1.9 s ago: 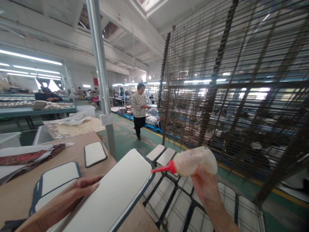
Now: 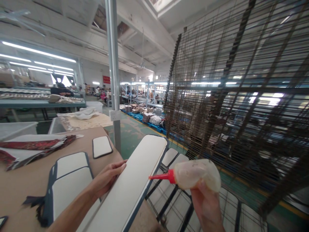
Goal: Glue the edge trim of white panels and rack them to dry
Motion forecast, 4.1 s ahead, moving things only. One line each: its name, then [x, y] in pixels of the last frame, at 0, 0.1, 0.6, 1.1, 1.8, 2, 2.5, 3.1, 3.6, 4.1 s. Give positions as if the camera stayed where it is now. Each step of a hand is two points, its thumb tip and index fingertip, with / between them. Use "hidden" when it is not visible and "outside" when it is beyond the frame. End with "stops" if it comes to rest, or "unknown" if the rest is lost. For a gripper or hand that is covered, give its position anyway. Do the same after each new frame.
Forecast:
glue squeeze bottle with red nozzle: [193, 175] [194, 175] [196, 180] [198, 184] [196, 192] [194, 197] [203, 164] [218, 167] [228, 182] [213, 177]
white panel with dark trim: [132, 182] [134, 181] [137, 178] [140, 177] [141, 172] [141, 171] [149, 180] [166, 184] [177, 189] [176, 180]
left hand: [130, 167]/[133, 162] [131, 166]/[134, 160] [137, 158]/[139, 154] [140, 153]/[143, 150] [142, 150]/[142, 149] [141, 150]/[141, 149] [147, 155]/[144, 152] [162, 172]/[162, 161] [174, 179]/[170, 166] [175, 170]/[173, 160]
right hand: [200, 176]/[200, 165] [200, 178]/[201, 165] [202, 182]/[204, 161] [205, 187]/[204, 166] [204, 196]/[202, 173] [201, 202]/[199, 182] [211, 166]/[210, 157] [226, 169]/[227, 161] [235, 187]/[234, 174] [217, 181]/[218, 171]

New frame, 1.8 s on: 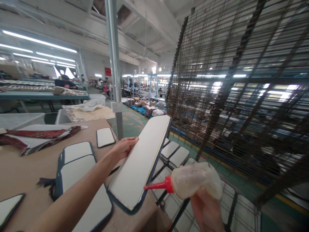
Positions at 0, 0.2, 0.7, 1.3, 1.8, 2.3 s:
glue squeeze bottle with red nozzle: [192, 180] [190, 185] [201, 155] [216, 158] [226, 172] [211, 167]
white panel with dark trim: [141, 161] [141, 159] [148, 168] [165, 173] [174, 177] [174, 170]
left hand: [142, 140]/[142, 139] [142, 140]/[142, 139] [147, 146]/[144, 142] [161, 161]/[161, 152] [172, 168]/[169, 156] [174, 160]/[172, 151]
right hand: [200, 184]/[200, 163] [197, 190]/[197, 171] [209, 156]/[209, 148] [224, 160]/[227, 153] [232, 177]/[233, 166] [215, 171]/[217, 162]

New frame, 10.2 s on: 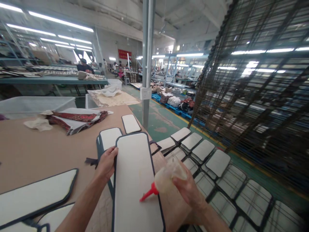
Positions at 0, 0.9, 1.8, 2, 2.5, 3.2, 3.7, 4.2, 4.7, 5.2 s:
glue squeeze bottle with red nozzle: [167, 177] [278, 162] outside outside outside outside outside outside outside [307, 203]
white panel with dark trim: [135, 180] [139, 188] [164, 198] [163, 201] [159, 205] [145, 203] [151, 205] [150, 208] [151, 207] [152, 188]
left hand: [121, 148]/[120, 147] [172, 164]/[170, 164] [212, 205]/[216, 213] [214, 206]/[214, 214] [215, 208]/[215, 216] [192, 172]/[186, 177] [189, 163]/[180, 169] [187, 159]/[178, 167] [185, 158]/[172, 164] [171, 148]/[163, 153]
right hand: [173, 173]/[175, 159] [306, 171]/[282, 152] outside outside outside outside outside/[297, 154] outside/[295, 157] outside/[296, 169] outside

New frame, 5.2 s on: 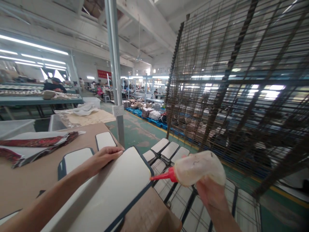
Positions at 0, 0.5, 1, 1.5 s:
glue squeeze bottle with red nozzle: [196, 168] [190, 158] [182, 155] [180, 163]
white panel with dark trim: [107, 192] [123, 188] [123, 191] [123, 194]
right hand: [204, 172]/[201, 149] [197, 160]/[199, 146] [187, 156]/[189, 144] [185, 162]/[184, 148]

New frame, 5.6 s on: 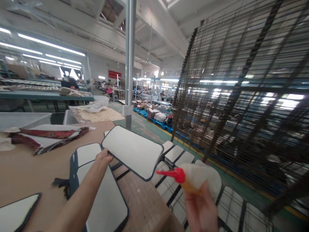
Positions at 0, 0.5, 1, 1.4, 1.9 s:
glue squeeze bottle with red nozzle: [198, 179] [169, 180] [174, 183] [167, 188] [209, 169]
white panel with dark trim: hidden hidden [152, 170] [139, 179] [129, 177]
right hand: [205, 181]/[200, 170] [176, 180]/[170, 176] [183, 181]/[176, 178] [175, 184]/[167, 179] [220, 170]/[212, 161]

